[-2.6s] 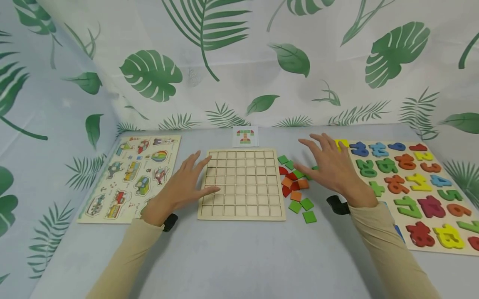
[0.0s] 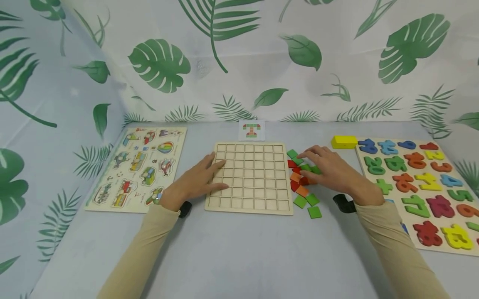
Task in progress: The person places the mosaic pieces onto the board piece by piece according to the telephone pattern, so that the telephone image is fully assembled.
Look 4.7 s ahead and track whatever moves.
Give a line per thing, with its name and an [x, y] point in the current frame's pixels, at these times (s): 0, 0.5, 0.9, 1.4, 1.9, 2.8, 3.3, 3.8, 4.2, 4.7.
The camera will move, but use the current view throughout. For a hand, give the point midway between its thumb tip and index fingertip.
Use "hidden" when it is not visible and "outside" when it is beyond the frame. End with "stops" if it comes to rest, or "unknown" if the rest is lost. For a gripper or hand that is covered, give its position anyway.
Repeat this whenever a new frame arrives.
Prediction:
red quarter-circle tile: [292, 164] [292, 164] [292, 164] [291, 163] [294, 163] [296, 165] [288, 158] [273, 152] [271, 153] [269, 155]
right hand: [307, 167] [307, 169] [297, 167] [295, 166] [298, 168] [302, 169] [296, 162] [280, 152] [279, 152] [276, 154]

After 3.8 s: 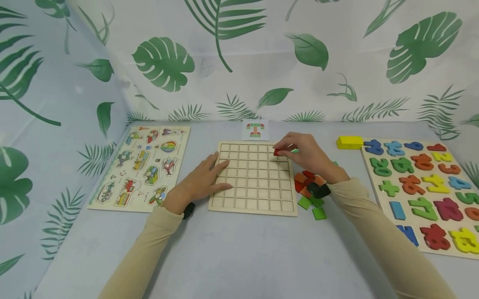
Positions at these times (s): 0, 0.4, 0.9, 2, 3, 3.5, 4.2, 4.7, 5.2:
right hand: [285, 152] [283, 152] [280, 154] [279, 155] [280, 156] [309, 157] [338, 168] [340, 167] [343, 169]

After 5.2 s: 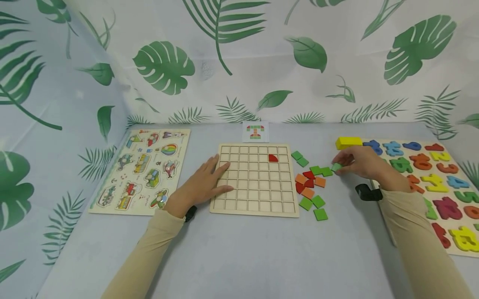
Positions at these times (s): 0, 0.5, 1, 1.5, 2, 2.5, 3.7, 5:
green square tile: [336, 167] [334, 167] [300, 154] [266, 159] stops
right hand: [343, 169] [341, 168] [306, 158] [274, 159] [270, 154] [269, 155] [270, 156] [312, 161]

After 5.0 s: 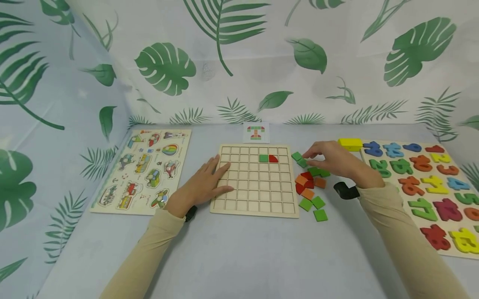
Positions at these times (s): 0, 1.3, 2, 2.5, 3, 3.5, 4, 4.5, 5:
green square tile: [302, 163] [303, 164] [303, 163] [302, 163] [298, 158] [278, 152] [261, 153] [255, 155] [254, 157]
right hand: [312, 162] [310, 165] [309, 165] [307, 165] [305, 161] [286, 154] [269, 154] [262, 154] [260, 155]

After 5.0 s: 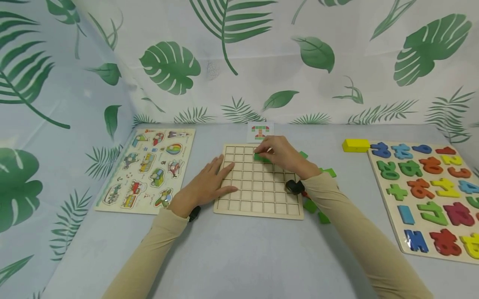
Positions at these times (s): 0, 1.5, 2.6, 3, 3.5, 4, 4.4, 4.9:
right hand: [265, 155] [264, 158] [308, 154] [308, 157] [308, 159] [313, 162] stops

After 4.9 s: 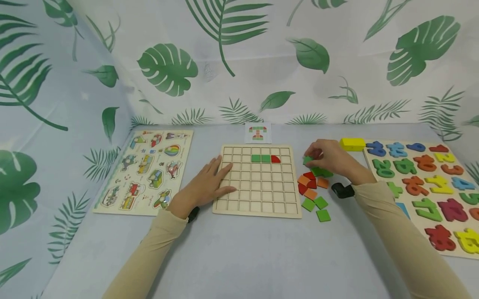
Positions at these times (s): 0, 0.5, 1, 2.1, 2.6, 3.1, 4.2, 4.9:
green square tile: [308, 159] [305, 159] [277, 152] [246, 158] stops
right hand: [313, 161] [312, 161] [285, 151] [252, 157] [252, 156] [252, 157] [284, 156] [315, 176]

